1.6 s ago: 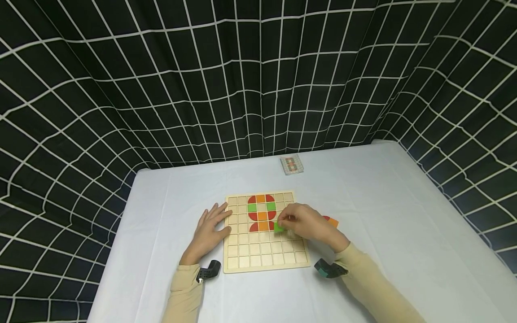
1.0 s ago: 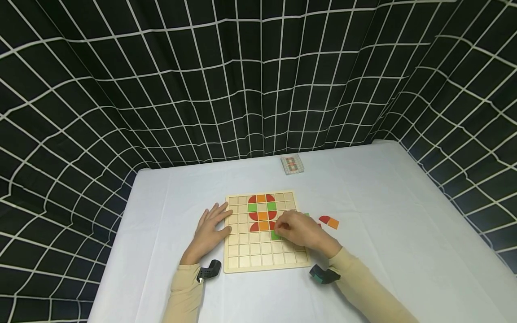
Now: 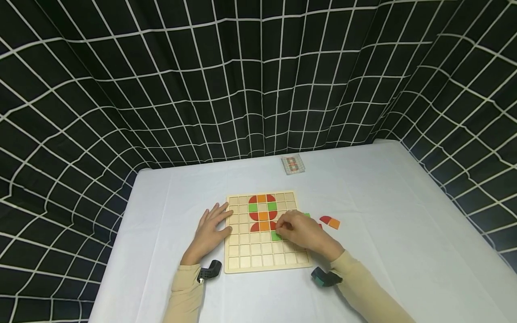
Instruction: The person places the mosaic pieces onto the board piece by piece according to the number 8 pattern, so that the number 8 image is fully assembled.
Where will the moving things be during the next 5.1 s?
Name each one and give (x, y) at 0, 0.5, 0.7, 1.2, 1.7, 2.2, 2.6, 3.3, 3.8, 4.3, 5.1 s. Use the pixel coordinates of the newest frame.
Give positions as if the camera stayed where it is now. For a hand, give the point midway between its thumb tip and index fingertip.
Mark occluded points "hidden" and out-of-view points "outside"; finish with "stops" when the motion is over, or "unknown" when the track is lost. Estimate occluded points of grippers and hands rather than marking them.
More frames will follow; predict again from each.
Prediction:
green square tile: (307, 215) (307, 215) (307, 215) (307, 215) (307, 215) (306, 218) (307, 215) (292, 204) (274, 206) (260, 217) (255, 234)
right hand: (282, 231) (297, 212) (304, 207) (313, 206) (311, 212) (312, 218) (312, 213) (299, 204) (283, 205) (266, 216) (259, 233)

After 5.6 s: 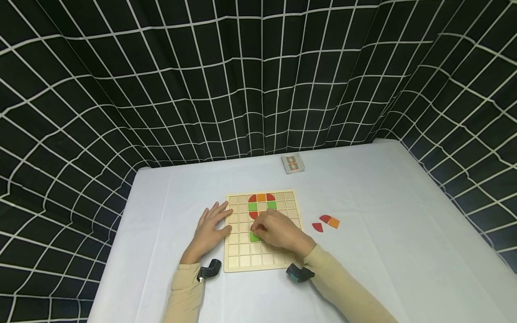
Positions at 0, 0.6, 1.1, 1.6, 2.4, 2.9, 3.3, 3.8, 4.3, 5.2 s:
right hand: (259, 233) (259, 234) (265, 225) (289, 207) (322, 204) (331, 216) (333, 220) (331, 218) (331, 218) (335, 221)

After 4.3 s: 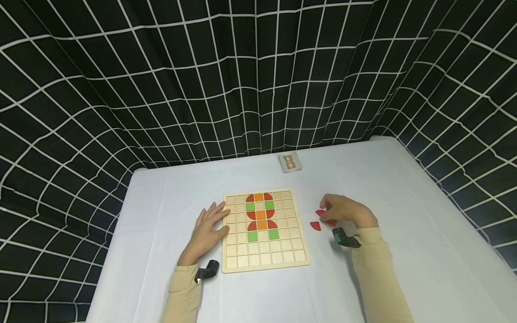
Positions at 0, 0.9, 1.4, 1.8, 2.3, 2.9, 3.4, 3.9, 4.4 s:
red quarter-circle tile: (321, 213) (321, 213) (321, 213) (321, 213) (321, 213) (320, 211) (320, 210) (316, 200) (299, 198)
right hand: (328, 217) (332, 220) (333, 217) (332, 215) (331, 215) (324, 215) (324, 215) (317, 204) (305, 198)

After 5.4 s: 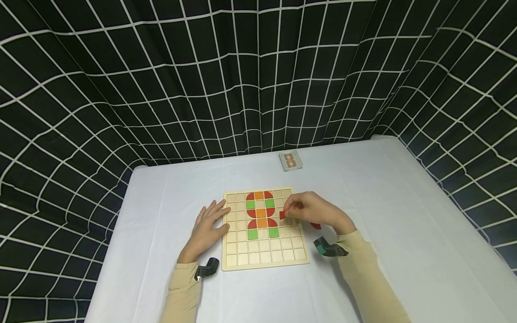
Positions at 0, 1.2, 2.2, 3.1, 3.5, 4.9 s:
red quarter-circle tile: (283, 214) (275, 242) stops
right hand: (291, 215) (285, 238) (284, 240) (285, 240) (283, 238) (332, 205)

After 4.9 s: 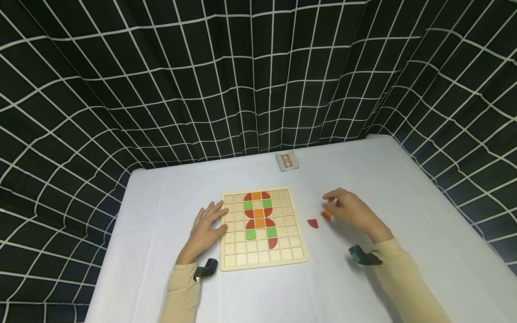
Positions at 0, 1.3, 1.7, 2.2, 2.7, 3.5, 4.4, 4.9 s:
orange square tile: (327, 214) (325, 213) (320, 206) (306, 199) (289, 202) (270, 216) (261, 238) (261, 243)
right hand: (329, 203) (329, 214) (325, 207) (315, 199) (297, 203) (277, 215) (268, 234) (267, 240)

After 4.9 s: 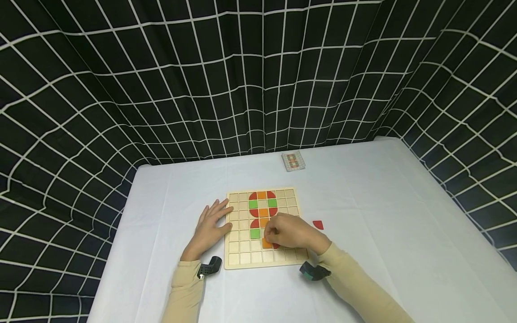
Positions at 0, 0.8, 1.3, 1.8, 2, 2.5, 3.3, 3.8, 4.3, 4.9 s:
right hand: (272, 240) (272, 242) (269, 230) (277, 222) (282, 218) (297, 213) (322, 211) (322, 215) (322, 221) (324, 226)

